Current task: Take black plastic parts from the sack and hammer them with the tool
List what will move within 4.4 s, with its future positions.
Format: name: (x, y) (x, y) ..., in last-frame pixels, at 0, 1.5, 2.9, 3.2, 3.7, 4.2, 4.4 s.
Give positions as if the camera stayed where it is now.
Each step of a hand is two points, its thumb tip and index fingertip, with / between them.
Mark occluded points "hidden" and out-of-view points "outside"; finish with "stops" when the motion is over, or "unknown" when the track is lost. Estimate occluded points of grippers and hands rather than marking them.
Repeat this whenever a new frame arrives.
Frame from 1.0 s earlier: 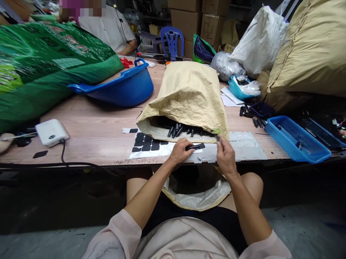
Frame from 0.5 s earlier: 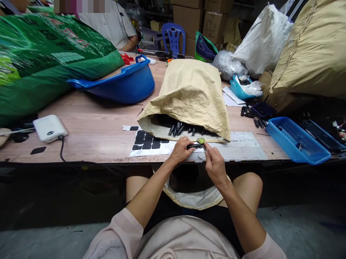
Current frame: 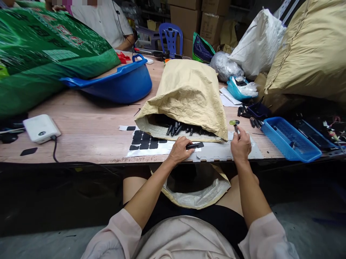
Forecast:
small hammer with yellow-green head: (237, 129) (231, 131) (234, 132) (200, 151) (205, 147) (232, 133) (232, 134)
left hand: (192, 149)/(192, 146) (170, 126)/(169, 130) (194, 151)/(193, 148) stops
right hand: (234, 134)/(235, 127) (230, 134)/(230, 131) (232, 138)/(232, 130) (204, 156)/(199, 146) (206, 155)/(202, 145) (231, 139)/(231, 131) (233, 137)/(232, 132)

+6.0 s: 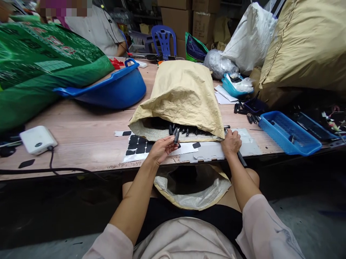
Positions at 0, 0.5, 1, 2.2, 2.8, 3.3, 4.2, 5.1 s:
small hammer with yellow-green head: (227, 130) (227, 130) (227, 130) (199, 143) (235, 123) (228, 129) stops
black plastic part: (176, 137) (191, 141) (191, 145) (191, 147) (191, 148) (193, 149) hidden hidden
black plastic part: hidden hidden hidden hidden hidden hidden (169, 129) (188, 140)
left hand: (177, 137)/(176, 138) (189, 145)/(190, 139) (191, 149)/(191, 144) (190, 150)/(190, 148) (191, 151)/(190, 148) (194, 154)/(194, 152) (170, 129)/(169, 128) (188, 141)/(187, 139)
right hand: (227, 135)/(227, 131) (227, 135)/(227, 131) (228, 134)/(227, 130) (201, 149)/(196, 141) (235, 128)/(235, 121) (229, 131)/(228, 127) stops

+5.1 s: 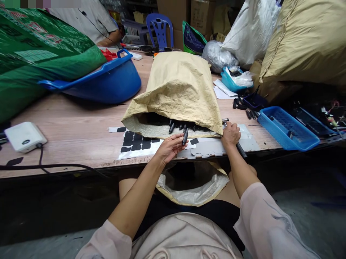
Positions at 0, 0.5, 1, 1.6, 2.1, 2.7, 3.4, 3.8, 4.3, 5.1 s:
small hammer with yellow-green head: (226, 124) (226, 124) (212, 131) (197, 136) (197, 138) (210, 139) stops
black plastic part: (185, 137) (190, 141) (188, 140) (190, 140) (189, 141) (187, 137) (188, 141) stops
left hand: (185, 138)/(185, 135) (188, 142)/(189, 141) (186, 143)/(190, 139) (187, 145)/(185, 133) (187, 145)/(183, 132) (185, 138)/(188, 136) (184, 140)/(189, 140) (188, 146)/(189, 141) stops
right hand: (227, 127)/(226, 124) (226, 127)/(225, 124) (215, 134)/(212, 126) (198, 143)/(192, 135) (199, 144)/(194, 136) (212, 142)/(209, 137) stops

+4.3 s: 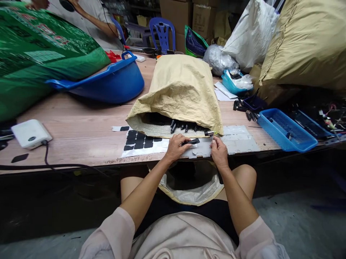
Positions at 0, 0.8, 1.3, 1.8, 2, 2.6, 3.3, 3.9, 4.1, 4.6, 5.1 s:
small hammer with yellow-green head: (212, 137) (213, 137) (212, 138) (203, 144) (205, 143) (197, 142) (216, 133) (229, 126) stops
left hand: (190, 144)/(190, 142) (190, 146)/(189, 143) (192, 146)/(191, 143) (192, 147)/(191, 140) (191, 145)/(191, 143) (191, 145)/(192, 142) (192, 143)/(192, 142) (187, 139)/(190, 140) (192, 149)/(194, 147) (196, 176)/(198, 170) (173, 134)/(169, 129)
right hand: (213, 141)/(209, 137) (213, 141)/(210, 137) (211, 141)/(209, 137) (203, 147)/(201, 142) (205, 147)/(203, 141) (198, 146)/(193, 139) (216, 136)/(214, 129) (230, 128)/(228, 124) stops

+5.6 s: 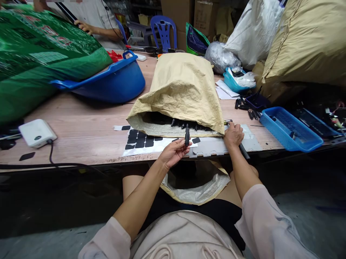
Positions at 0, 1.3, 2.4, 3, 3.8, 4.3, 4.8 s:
small hammer with yellow-green head: (229, 124) (229, 125) (228, 125) (236, 124) (197, 140) (196, 142) (206, 137)
black plastic part: (187, 137) (180, 139) (186, 141) (187, 142) (189, 142) stops
right hand: (229, 128)/(229, 125) (230, 128)/(229, 124) (229, 129)/(228, 124) (236, 127)/(236, 122) (200, 144)/(195, 137) (200, 146)/(193, 140) (208, 141)/(203, 135)

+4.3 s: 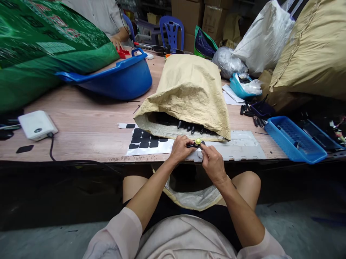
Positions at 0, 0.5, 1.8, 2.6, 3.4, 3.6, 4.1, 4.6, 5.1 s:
small hammer with yellow-green head: (201, 145) (211, 141) (238, 133) (238, 132) (238, 133) (238, 133) (217, 138) (201, 143) (206, 142)
black plastic part: hidden hidden hidden (180, 126) (196, 146) stops
right hand: (204, 149)/(198, 143) (213, 145)/(208, 139) (239, 136)/(238, 131) (239, 135)/(238, 130) (239, 136)/(239, 131) (239, 136)/(239, 132) (218, 141)/(215, 133) (204, 148)/(198, 141) (211, 146)/(205, 139)

